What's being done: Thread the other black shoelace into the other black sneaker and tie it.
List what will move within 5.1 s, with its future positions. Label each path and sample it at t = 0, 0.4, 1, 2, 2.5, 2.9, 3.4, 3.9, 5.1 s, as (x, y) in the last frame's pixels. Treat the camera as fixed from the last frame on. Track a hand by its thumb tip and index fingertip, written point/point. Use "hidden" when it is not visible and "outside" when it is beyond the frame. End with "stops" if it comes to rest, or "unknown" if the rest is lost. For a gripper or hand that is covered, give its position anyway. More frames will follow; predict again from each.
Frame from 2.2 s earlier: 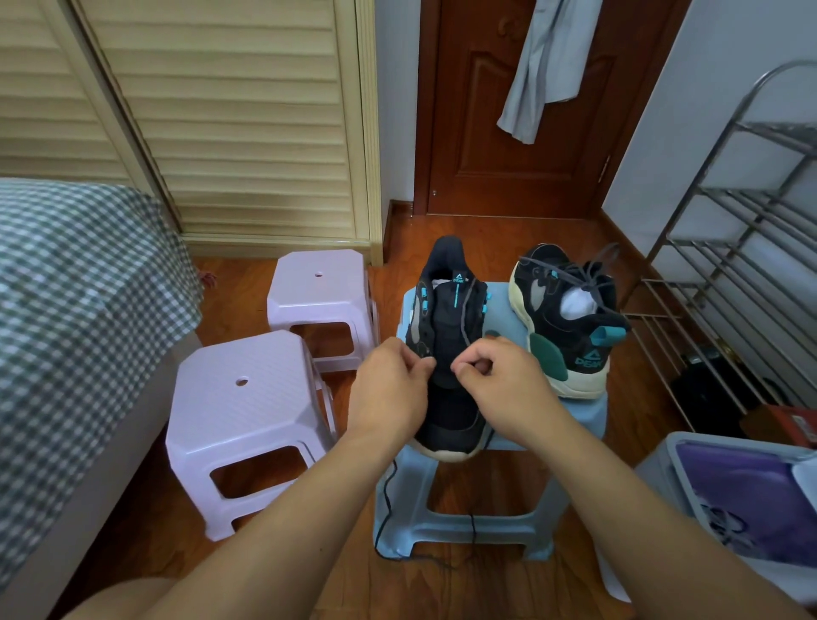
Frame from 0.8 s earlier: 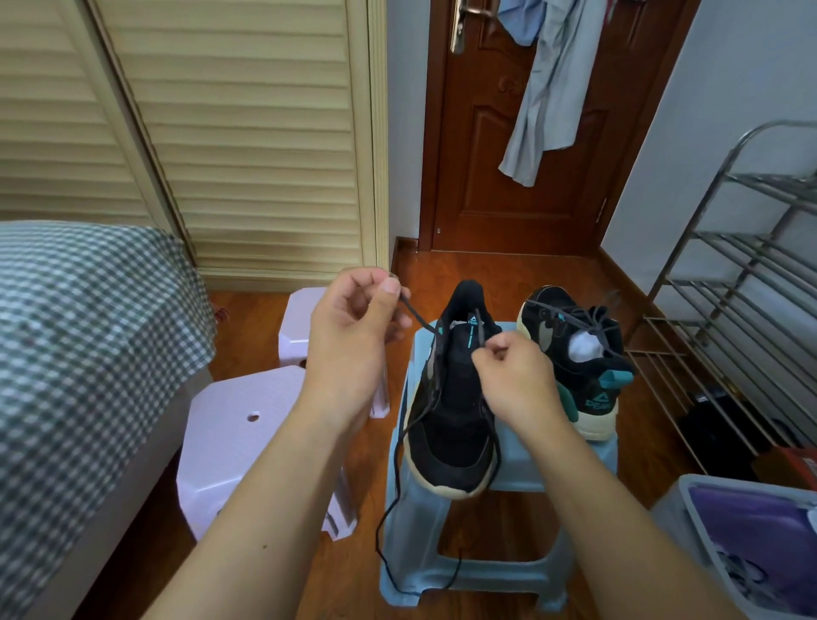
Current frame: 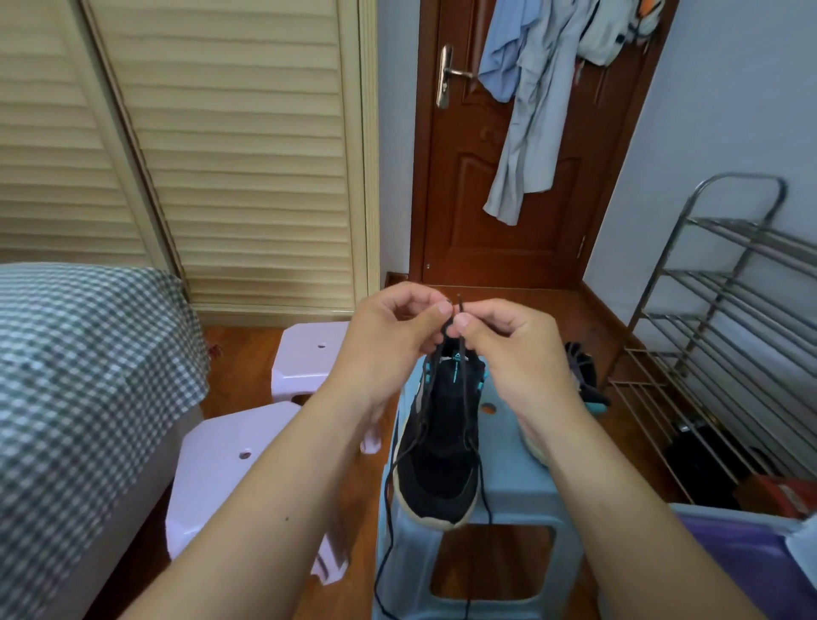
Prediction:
black shoelace: (440, 364) (447, 361) (461, 341) (439, 420) (425, 426) (423, 410) (427, 404) (426, 405) (457, 329)
left hand: (444, 309)/(450, 308) (449, 300)/(456, 301) (456, 464)/(437, 382) (419, 495)/(420, 516) (426, 512)/(427, 479) (441, 500)/(434, 504) (450, 531)/(461, 494) (441, 548)/(463, 477) (447, 399)/(429, 349)
right hand: (458, 318)/(448, 308) (451, 313)/(440, 309) (470, 277)/(461, 272) (495, 388)/(499, 393) (439, 406)/(434, 402) (430, 416)/(446, 403) (440, 395)/(461, 413) (433, 392)/(459, 407) (465, 252)/(461, 274)

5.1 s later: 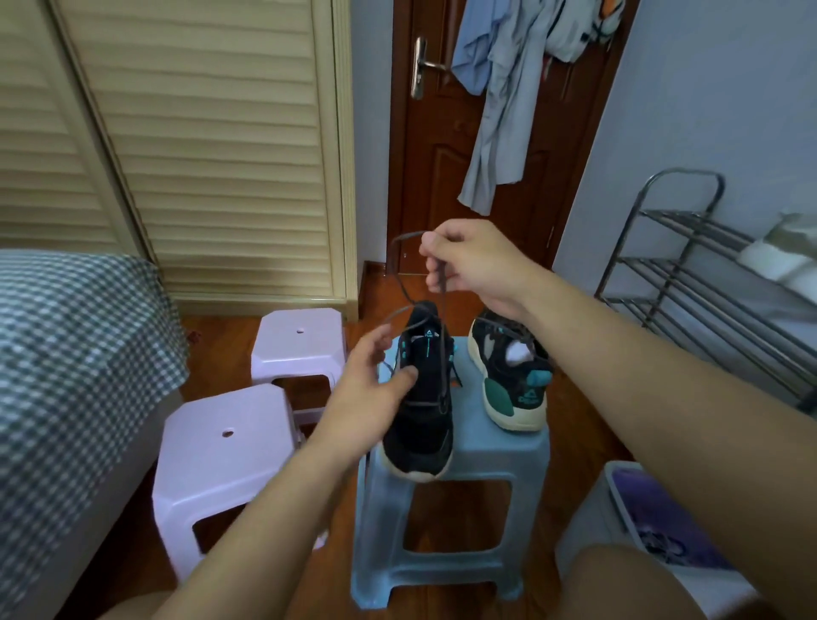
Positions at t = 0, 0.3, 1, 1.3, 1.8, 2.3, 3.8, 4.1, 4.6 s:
black shoelace: (421, 307) (400, 321) (375, 405) (399, 384) (442, 398) (450, 433) (448, 418) (447, 404) (448, 432)
left hand: (413, 368)/(397, 326) (400, 300)/(407, 287) (365, 415)/(369, 406) (406, 440)/(386, 399) (397, 405)/(390, 425) (371, 424)/(395, 421) (441, 397)/(437, 380) (442, 396)/(438, 381) (435, 385)/(449, 380)
right hand: (427, 239)/(425, 259) (395, 242)/(380, 263) (401, 376)/(396, 381) (407, 309)/(413, 320) (545, 312)/(537, 318) (517, 328)/(492, 347) (463, 390)/(459, 403) (450, 386)/(448, 395) (455, 391)/(450, 403)

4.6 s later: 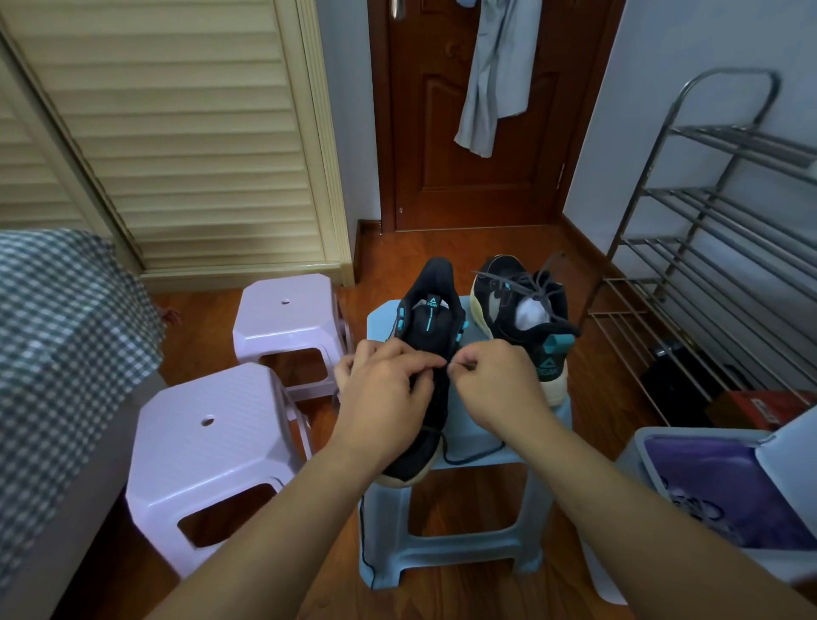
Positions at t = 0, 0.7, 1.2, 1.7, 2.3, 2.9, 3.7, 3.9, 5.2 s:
black sneaker with teal accents: (419, 373) (418, 371) (407, 376) (406, 377) (400, 374) (390, 375) (390, 375) (390, 375) (408, 373)
black shoelace: (447, 415) (440, 423) (373, 368) (394, 380) (358, 354) (364, 365) (416, 381) (390, 382) (421, 372)
left hand: (427, 361)/(445, 353) (424, 347)/(427, 347) (112, 384)/(96, 391) (373, 371)/(381, 362) (139, 336)/(151, 339) (332, 335)/(350, 333) (353, 369)/(368, 375) (435, 446)/(454, 461) (401, 356)/(405, 343)
right hand: (453, 365)/(447, 381) (446, 357)/(437, 326) (462, 363)/(422, 328) (472, 374)/(425, 324) (477, 373)/(422, 330) (396, 365)/(392, 284) (444, 337)/(425, 362) (419, 378)/(407, 406) (438, 339)/(423, 336)

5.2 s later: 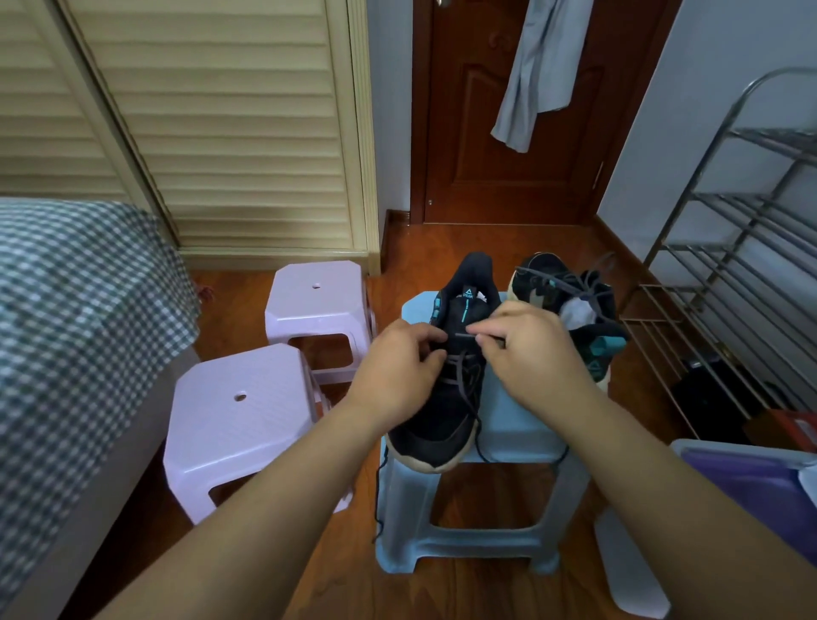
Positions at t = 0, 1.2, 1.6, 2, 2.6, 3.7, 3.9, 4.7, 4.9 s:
black shoelace: (461, 364) (457, 376) (458, 374) (446, 358) (418, 364) (421, 368) (422, 367) (441, 363) (438, 363)
left hand: (441, 347)/(446, 334) (439, 344)/(445, 335) (444, 347)/(447, 351) (381, 300)/(388, 308) (238, 307)/(231, 302) (372, 342)/(392, 331) (389, 332)/(396, 342) (424, 328)/(426, 333) (427, 333)/(429, 344)
right hand: (480, 333)/(465, 328) (468, 341)/(458, 347) (467, 347)/(459, 352) (458, 338)/(466, 347) (461, 347)/(460, 349) (451, 341)/(448, 334) (450, 347)/(454, 354) (445, 333)/(437, 324) (441, 330)/(438, 333)

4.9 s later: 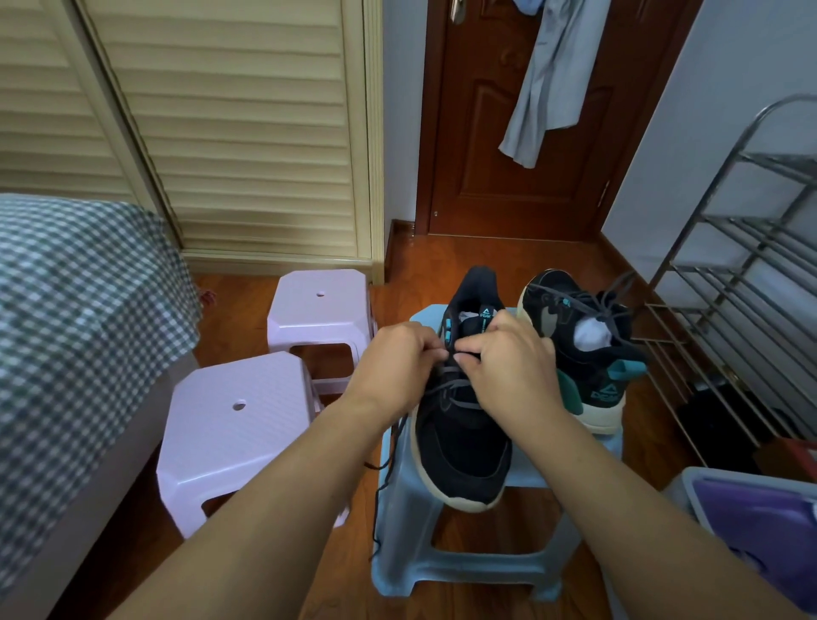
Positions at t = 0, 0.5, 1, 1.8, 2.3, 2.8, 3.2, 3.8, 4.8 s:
black sneaker with teal accents: (466, 390) (464, 387) (468, 386) (433, 394) (453, 403) stops
black shoelace: (451, 380) (465, 357) (454, 372) (442, 370) (464, 376) (494, 401) (499, 396) (480, 388) (479, 393)
left hand: (440, 348)/(442, 360) (405, 370)/(447, 349) (413, 371)/(450, 338) (412, 370)/(440, 326) (443, 389)/(455, 327) (452, 407)/(480, 380) (475, 411)/(498, 384) (448, 393)/(461, 352) (448, 397)/(464, 352)
right hand: (455, 345)/(451, 348) (609, 283)/(601, 268) (473, 350)/(471, 353) (458, 358)/(452, 348) (518, 313)/(521, 306) (561, 375)/(538, 347) (529, 354)/(522, 388) (508, 371)/(504, 379) (502, 370)/(498, 372)

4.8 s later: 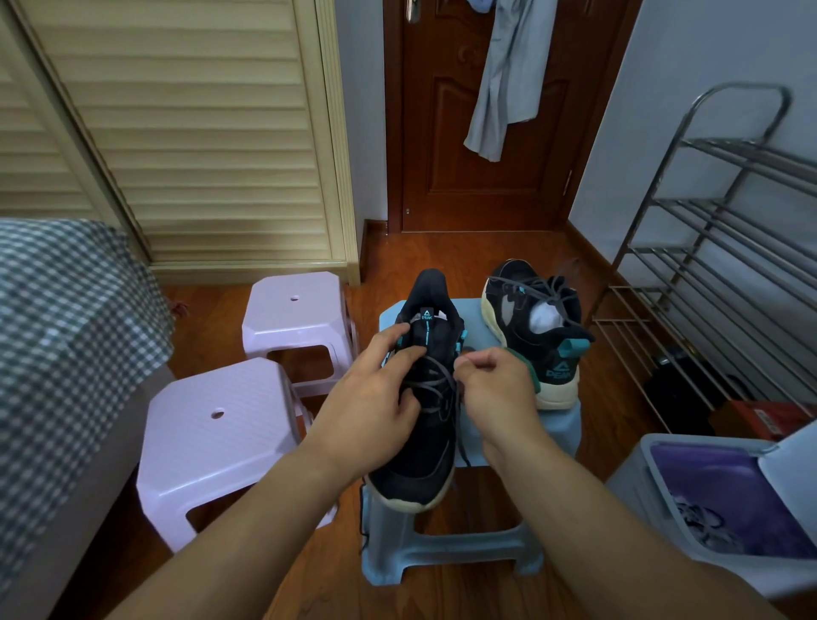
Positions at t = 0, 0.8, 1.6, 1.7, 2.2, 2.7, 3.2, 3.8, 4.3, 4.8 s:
black shoelace: (440, 381) (445, 378) (396, 339) (395, 348) (424, 365) (409, 359) (407, 369) (401, 370) (420, 377) (428, 382)
left hand: (410, 387)/(423, 343) (413, 389)/(425, 343) (104, 277)/(125, 272) (80, 326)/(112, 321) (397, 339)/(385, 347) (346, 296)/(346, 312) (305, 319)/(323, 314) (377, 338)/(388, 360) (397, 339)/(403, 362) (390, 334)/(388, 346)
right hand: (460, 357)/(457, 359) (468, 326)/(474, 346) (459, 282)/(432, 292) (459, 284)/(430, 295) (474, 326)/(441, 300) (469, 328)/(445, 330) (475, 327)/(453, 332) (430, 338)/(437, 329) (434, 343)/(445, 349) (430, 344)/(443, 356)

